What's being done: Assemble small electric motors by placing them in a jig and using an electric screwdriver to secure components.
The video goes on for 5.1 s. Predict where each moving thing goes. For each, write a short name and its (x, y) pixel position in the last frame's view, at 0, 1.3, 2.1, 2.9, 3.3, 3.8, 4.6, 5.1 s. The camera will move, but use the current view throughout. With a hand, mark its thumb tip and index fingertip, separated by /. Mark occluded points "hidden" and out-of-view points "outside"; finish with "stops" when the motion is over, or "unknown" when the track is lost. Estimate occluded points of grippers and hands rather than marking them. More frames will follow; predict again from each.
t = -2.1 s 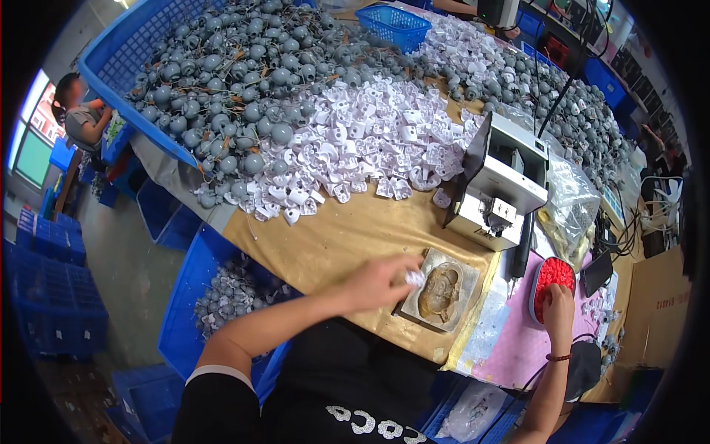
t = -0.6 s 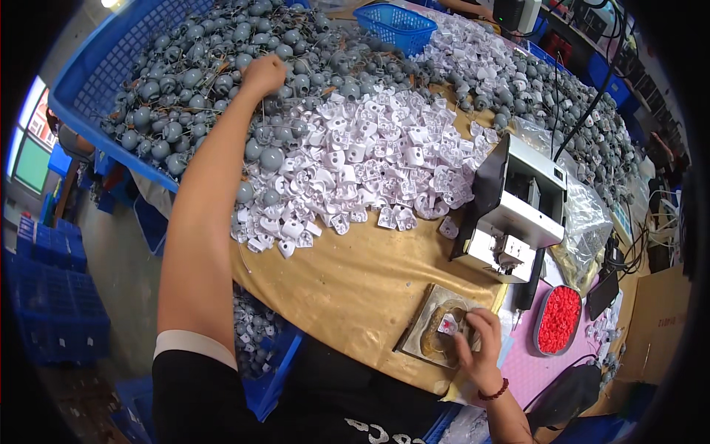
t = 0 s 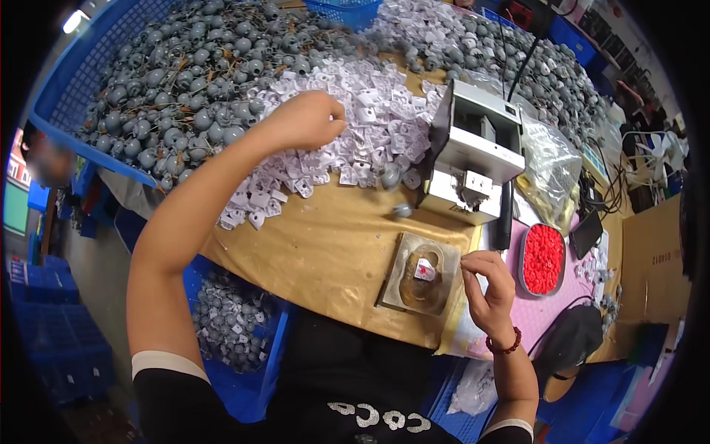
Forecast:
black electric screwdriver: (503, 216) (503, 216) (503, 216) (503, 216) (503, 216) (503, 216) (503, 216) (538, 191)
grey wired motor part: (402, 210) (366, 271) hidden (400, 265) (456, 292) (468, 259) (433, 261) (433, 260)
grey wired motor part: (390, 176) (369, 204) stops
left hand: (346, 113)/(336, 118) (388, 257)/(390, 258) (395, 292)/(402, 286) (397, 288)/(416, 270) (403, 290)/(426, 269) (404, 291)/(424, 270) (418, 275)/(428, 257) (419, 274)/(427, 256)
right hand: (465, 275)/(464, 265) (425, 274)/(420, 247) (434, 291)/(423, 271) (435, 297)/(427, 274) (465, 296)/(469, 276) (462, 269)/(469, 248) (456, 248)/(467, 225) (521, 188)/(538, 178)

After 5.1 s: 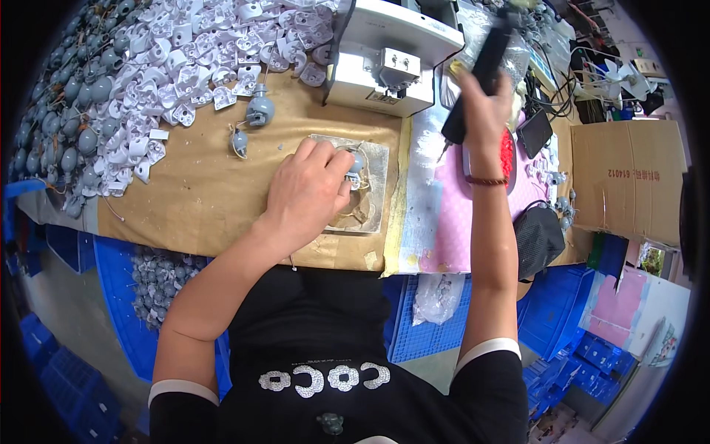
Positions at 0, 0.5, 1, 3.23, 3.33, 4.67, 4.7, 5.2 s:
black electric screwdriver: (479, 75) (451, 28) (479, 87) (440, 107) stops
white plastic housing: (354, 179) (354, 179) hidden (309, 209) hidden hidden hidden hidden
grey wired motor part: (356, 162) (356, 162) (356, 162) (321, 206) (231, 263) hidden hidden hidden
left hand: (339, 184)/(344, 160) (342, 185)/(347, 161) (342, 185)/(343, 162) (294, 229)/(313, 202) (219, 278)/(235, 250) (347, 198)/(348, 185) (347, 196)/(349, 183) (229, 112)/(251, 99)
right hand: (457, 70)/(478, 62) (422, 4)/outside (375, 110)/(405, 55) (417, 144)/(409, 138) (456, 140)/(454, 131) (430, 174)/(438, 168) (421, 177)/(428, 170) (350, 192)/(346, 181)

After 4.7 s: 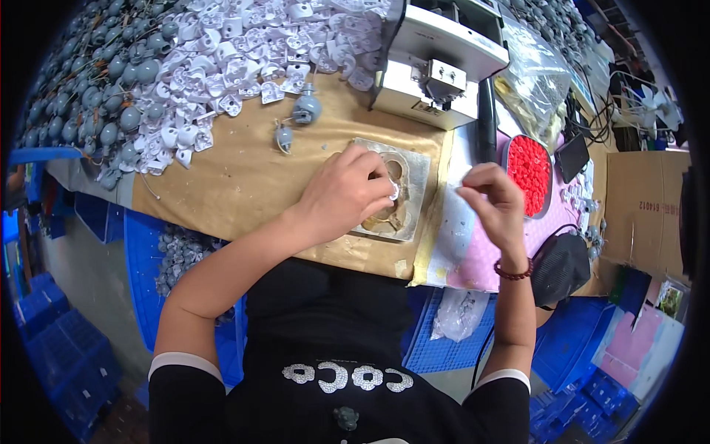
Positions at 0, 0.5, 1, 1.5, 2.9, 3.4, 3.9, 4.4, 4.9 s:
grey wired motor part: (306, 109) (303, 111) (315, 201) (346, 220) (405, 192) (450, 183) (401, 175) (396, 167) (396, 172)
left hand: (386, 202)/(389, 189) (278, 107)/(301, 97) (323, 144)/(325, 141) (360, 238)/(363, 209) (364, 210)/(386, 184) (368, 206)/(387, 186) (364, 209)/(382, 187) (376, 195)/(388, 169) (381, 188)/(388, 171)
right hand: (460, 191)/(467, 184) (389, 198)/(386, 187) (380, 193)/(401, 138) (398, 205)/(393, 196) (430, 208)/(419, 184) (443, 190)/(451, 173) (398, 187)/(398, 166) (390, 180)/(403, 144) (476, 108)/(493, 94)

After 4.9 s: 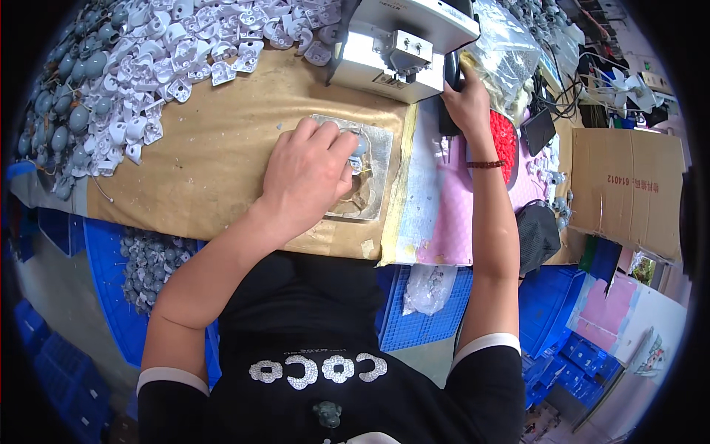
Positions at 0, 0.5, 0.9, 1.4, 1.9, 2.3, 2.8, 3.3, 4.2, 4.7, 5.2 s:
black electric screwdriver: (450, 91) (536, 32) (492, 39) (503, 102) (508, 152) (502, 107) (447, 94) stops
grey wired motor part: (359, 145) (359, 145) (359, 145) (359, 145) (359, 145) (359, 145) (361, 156) (339, 172) hidden hidden hidden
white plastic housing: (355, 164) (355, 164) (355, 164) hidden hidden hidden (354, 172) (321, 189) hidden hidden hidden
left hand: (342, 167)/(349, 148) (343, 170)/(352, 144) (342, 170)/(350, 143) (340, 166)/(346, 149) (340, 167)/(344, 148) (340, 167)/(346, 143) (341, 174)/(354, 150) (311, 193)/(321, 164) (193, 138)/(195, 121) (340, 166)/(343, 154) (357, 161)/(363, 156)
right hand: (439, 81)/(458, 68) (493, 4)/outside (418, 36)/(427, 32) (380, 120)/(455, 40) (362, 145)/(440, 73) (392, 120)/(447, 48) (423, 110)/(424, 96) (406, 131)/(402, 124) (490, 153)/(490, 150) (492, 155)/(492, 151) (452, 148)/(454, 140)

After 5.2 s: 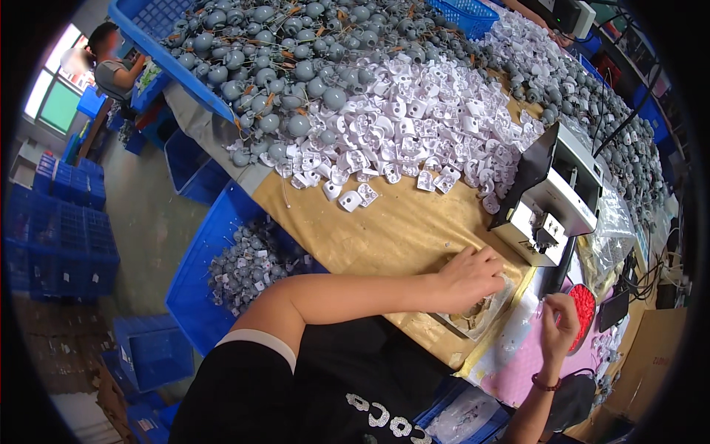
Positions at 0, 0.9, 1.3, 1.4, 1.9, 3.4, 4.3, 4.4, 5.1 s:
grey wired motor part: hidden hidden hidden hidden (448, 96) hidden (444, 330) (438, 315) (449, 282)
left hand: (483, 294)/(489, 292) (446, 106)/(448, 97) (411, 31)/(408, 21) (420, 34)/(416, 24) (443, 66)/(437, 68) (445, 324)/(481, 269) (438, 339)/(466, 317) (440, 326)/(457, 308) (447, 302)/(462, 289)
right hand: (546, 309)/(550, 304) (484, 302)/(487, 293) (478, 299)/(484, 292) (478, 302)/(483, 292) (483, 294)/(485, 288) (473, 307)/(482, 293) (479, 327)/(481, 307) (479, 324)/(480, 306) (480, 317)/(480, 299)

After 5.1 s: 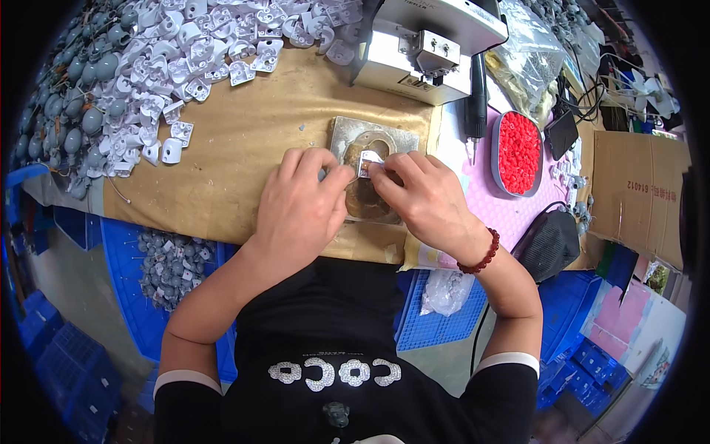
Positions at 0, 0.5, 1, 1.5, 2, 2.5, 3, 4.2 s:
black electric screwdriver: (476, 100) (476, 100) (476, 100) (476, 100) (476, 100) (477, 94) (562, 44) (551, 146)
grey wired motor part: (324, 173) (433, 162) (427, 139) (397, 159) (383, 147) (382, 154) stops
left hand: (337, 198)/(347, 174) (348, 198)/(371, 165) (353, 195)/(368, 171) (353, 197)/(365, 176) (365, 179)/(372, 158) (366, 174)/(377, 150) (367, 176)/(375, 151) (364, 173)/(370, 154)
right hand: (392, 196)/(379, 174) (420, 174)/(416, 151) (407, 145)/(413, 131) (400, 172)/(393, 155) (374, 163)/(393, 138) (462, 75)/(482, 62) (525, 13)/outside (408, 147)/(466, 70)

